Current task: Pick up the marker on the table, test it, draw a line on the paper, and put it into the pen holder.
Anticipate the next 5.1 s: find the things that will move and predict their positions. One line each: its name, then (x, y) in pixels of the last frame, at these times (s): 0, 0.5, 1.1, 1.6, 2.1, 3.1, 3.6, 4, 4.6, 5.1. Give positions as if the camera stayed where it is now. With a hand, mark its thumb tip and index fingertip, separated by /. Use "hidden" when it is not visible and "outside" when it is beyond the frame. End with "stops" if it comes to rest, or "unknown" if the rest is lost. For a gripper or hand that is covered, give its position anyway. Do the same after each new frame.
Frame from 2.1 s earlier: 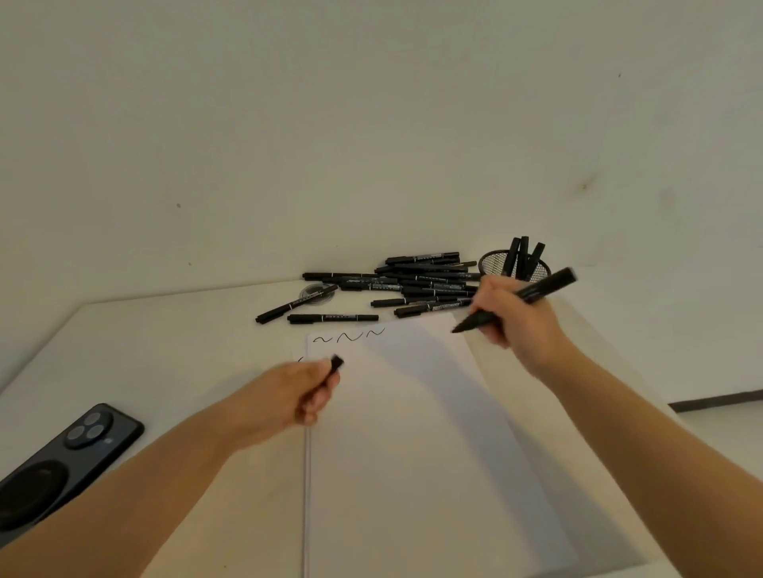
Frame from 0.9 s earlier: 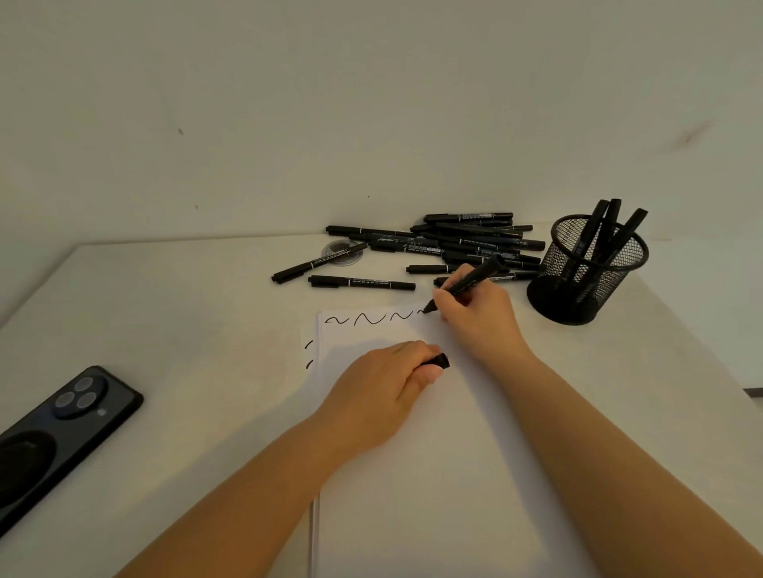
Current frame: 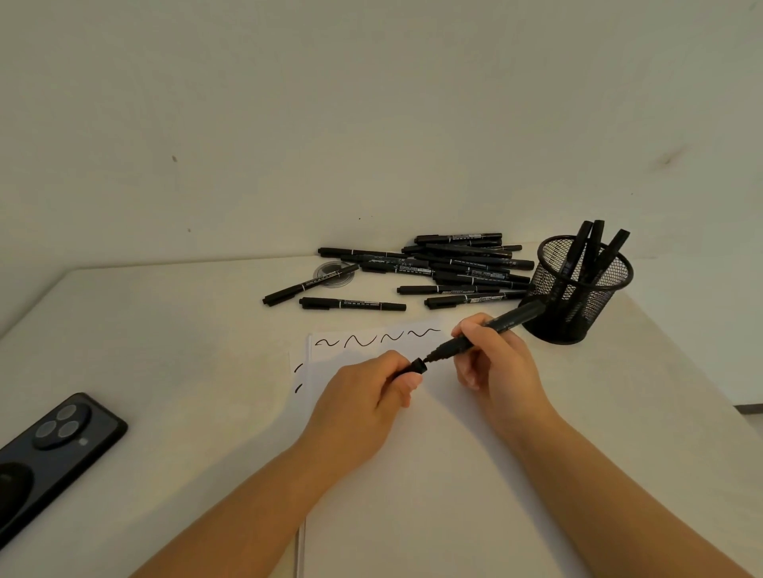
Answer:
black marker: (486, 330) (472, 360) (479, 366) (478, 372) (431, 342) (590, 220) (556, 243) (546, 245) (551, 240) (555, 249)
black marker: hidden hidden hidden hidden hidden hidden (392, 262) (393, 262) (403, 234) (492, 299)
left hand: (416, 372)/(415, 389) (426, 384)/(425, 399) (417, 382)/(427, 402) (416, 379)/(426, 406) (376, 340)/(386, 345) (367, 255)/(370, 248) (377, 257)/(370, 252) (374, 265)/(371, 257) (386, 241)/(386, 236) (448, 324)/(454, 321)
right hand: (459, 323)/(454, 340) (449, 338)/(440, 371) (445, 351)/(446, 377) (437, 356)/(438, 385) (443, 335)/(450, 341) (580, 217)/(592, 204) (550, 246)/(560, 233) (545, 242)/(557, 240) (551, 236)/(565, 212) (508, 279)/(489, 290)

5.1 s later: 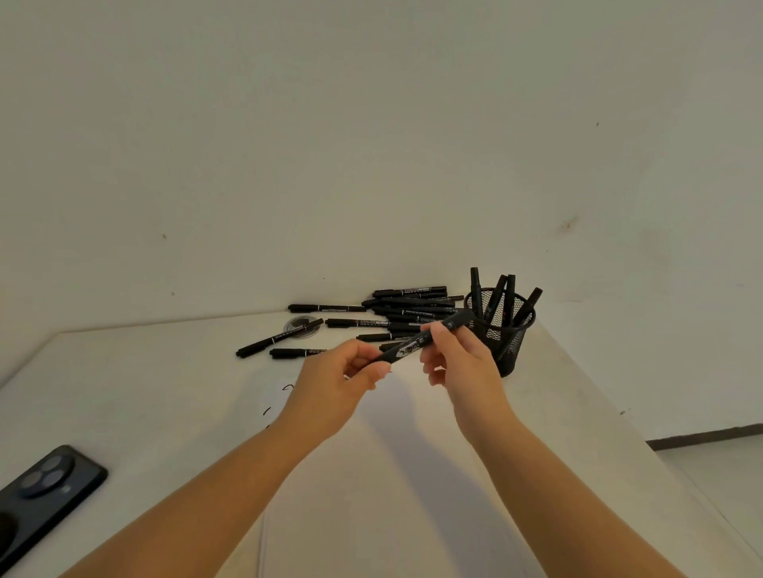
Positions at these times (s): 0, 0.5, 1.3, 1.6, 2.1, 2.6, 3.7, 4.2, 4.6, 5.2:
black marker: (420, 341) (440, 385) (443, 350) (432, 352) (444, 351) (413, 375) (426, 404) (406, 394) (369, 380) (446, 335)
left hand: (388, 363)/(389, 360) (396, 393)/(396, 394) (363, 402)/(366, 399) (364, 402)/(367, 399) (363, 404)/(365, 404) (365, 407)/(368, 407) (376, 418)/(384, 441) (362, 400)/(375, 410) (335, 379)/(339, 380) (397, 312)/(398, 320)
right hand: (431, 325)/(418, 335) (419, 370)/(411, 390) (426, 350)/(421, 351) (414, 354)/(409, 357) (418, 352)/(419, 349) (392, 368)/(387, 379) (406, 385)/(405, 415) (389, 378)/(386, 402) (388, 377)/(387, 374) (431, 335)/(433, 324)

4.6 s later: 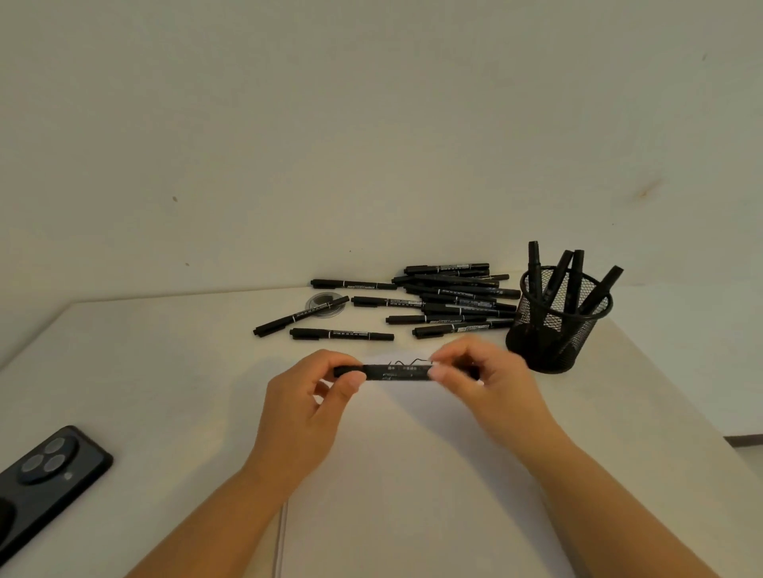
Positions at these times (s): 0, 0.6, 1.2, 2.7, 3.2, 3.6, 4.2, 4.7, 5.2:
black marker: (405, 373) (496, 324) (623, 265) (553, 292) stops
black marker: hidden hidden (460, 282) (478, 394) (481, 453) (586, 398) (368, 352) (348, 366) (387, 355)
left hand: (365, 370)/(370, 372) (441, 292)/(441, 301) (433, 273)/(434, 264) (424, 408)/(432, 400) (419, 461)/(412, 480) (310, 432)/(319, 470) (303, 435)/(319, 420) (302, 431)/(315, 419) (295, 423)/(298, 433)
right hand: (426, 369)/(427, 366) (483, 322)/(485, 308) (610, 265)/(663, 202) (447, 369)/(436, 396) (455, 432)/(457, 469) (551, 377)/(549, 401) (348, 352)/(343, 360) (331, 372)/(325, 376) (368, 352)/(364, 360)

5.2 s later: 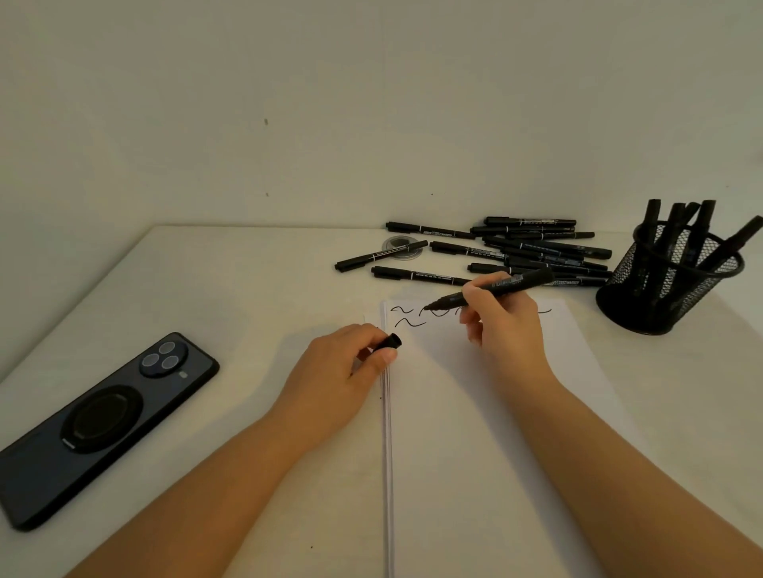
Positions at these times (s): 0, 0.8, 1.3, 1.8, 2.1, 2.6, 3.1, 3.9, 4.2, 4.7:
black marker: (489, 291) (443, 321) (454, 334) (464, 348) (467, 352) (439, 339) (544, 326) (744, 218) (700, 233) (672, 238)
left hand: (391, 348)/(393, 357) (398, 354)/(403, 360) (401, 357)/(406, 361) (403, 372)/(416, 395) (404, 372)/(419, 398) (396, 355)/(410, 343) (546, 323)/(528, 314) (510, 229)/(503, 225) (512, 241)/(504, 232) (509, 236)/(499, 231)
right hand: (465, 288)/(466, 293) (418, 314)/(418, 330) (435, 313)/(424, 345) (431, 335)/(426, 365) (425, 337)/(425, 369) (449, 312)/(458, 332) (524, 330)/(513, 312) (709, 220)/(747, 187) (674, 235)/(712, 179) (664, 232)/(657, 213)

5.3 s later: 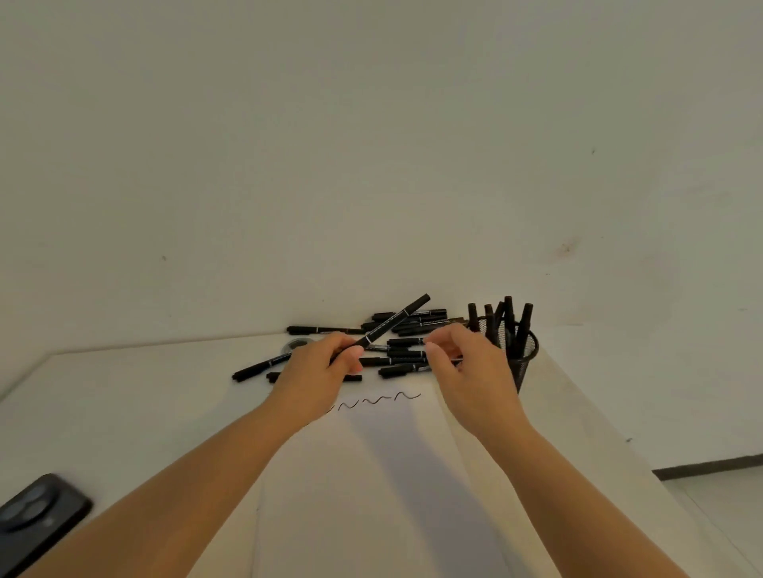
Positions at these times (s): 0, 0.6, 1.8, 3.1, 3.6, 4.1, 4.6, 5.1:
black marker with silver bands: (381, 328) (349, 419) (364, 388) (349, 406) (313, 429) (305, 432) (301, 432) (300, 401)
left hand: (358, 343)/(364, 349) (310, 443)/(322, 471) (286, 459)/(290, 459) (285, 460)/(285, 469) (279, 453)/(279, 473) (269, 444)/(264, 482) (252, 432)/(258, 470) (287, 385)/(286, 398)
right hand: (427, 343)/(419, 343) (332, 415)/(312, 433) (342, 395)/(337, 395) (336, 395)/(322, 416) (299, 425)/(303, 432) (286, 434)/(289, 440) (286, 429)/(276, 437) (322, 410)/(313, 406)

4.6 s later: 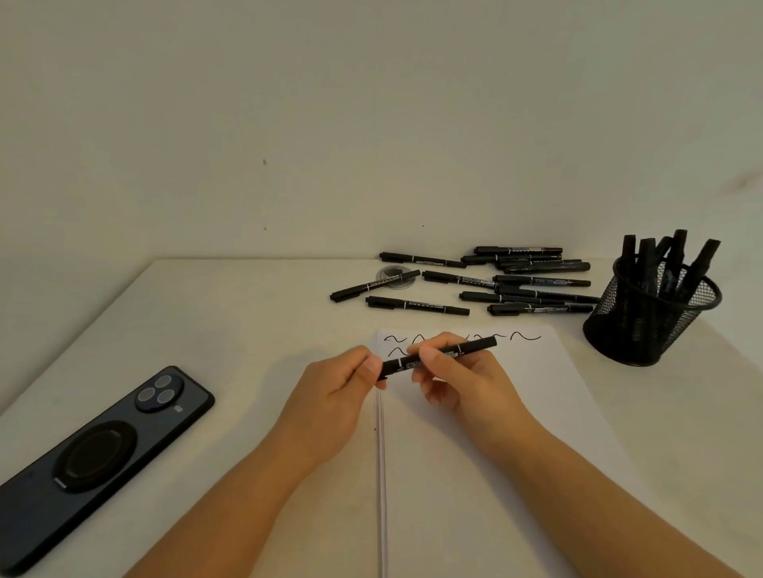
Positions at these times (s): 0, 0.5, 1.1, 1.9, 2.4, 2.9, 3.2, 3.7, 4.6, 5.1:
black marker with silver bands: (432, 356) (435, 323) (728, 211) (669, 264) (670, 267) hidden hidden hidden hidden hidden
black marker: hidden hidden hidden (538, 270) (542, 266) (530, 234) (561, 313) (529, 370) (498, 329) (524, 323)
left hand: (378, 350)/(381, 390) (425, 302)/(422, 317) (527, 220)/(530, 228) (534, 273)/(523, 260) (530, 274)/(519, 265) (502, 249)/(508, 263) (507, 322)/(518, 332) (465, 389)/(475, 423) (438, 377)/(445, 386) (432, 375)/(440, 382)
right hand: (415, 351)/(407, 358) (456, 336)/(445, 331) (702, 213)/(717, 198) (645, 274)/(665, 226) (644, 267)/(661, 232) (627, 268)/(632, 239) (544, 275)/(524, 310) (504, 346)/(510, 375) (475, 326)/(473, 331) (496, 320)/(497, 325)

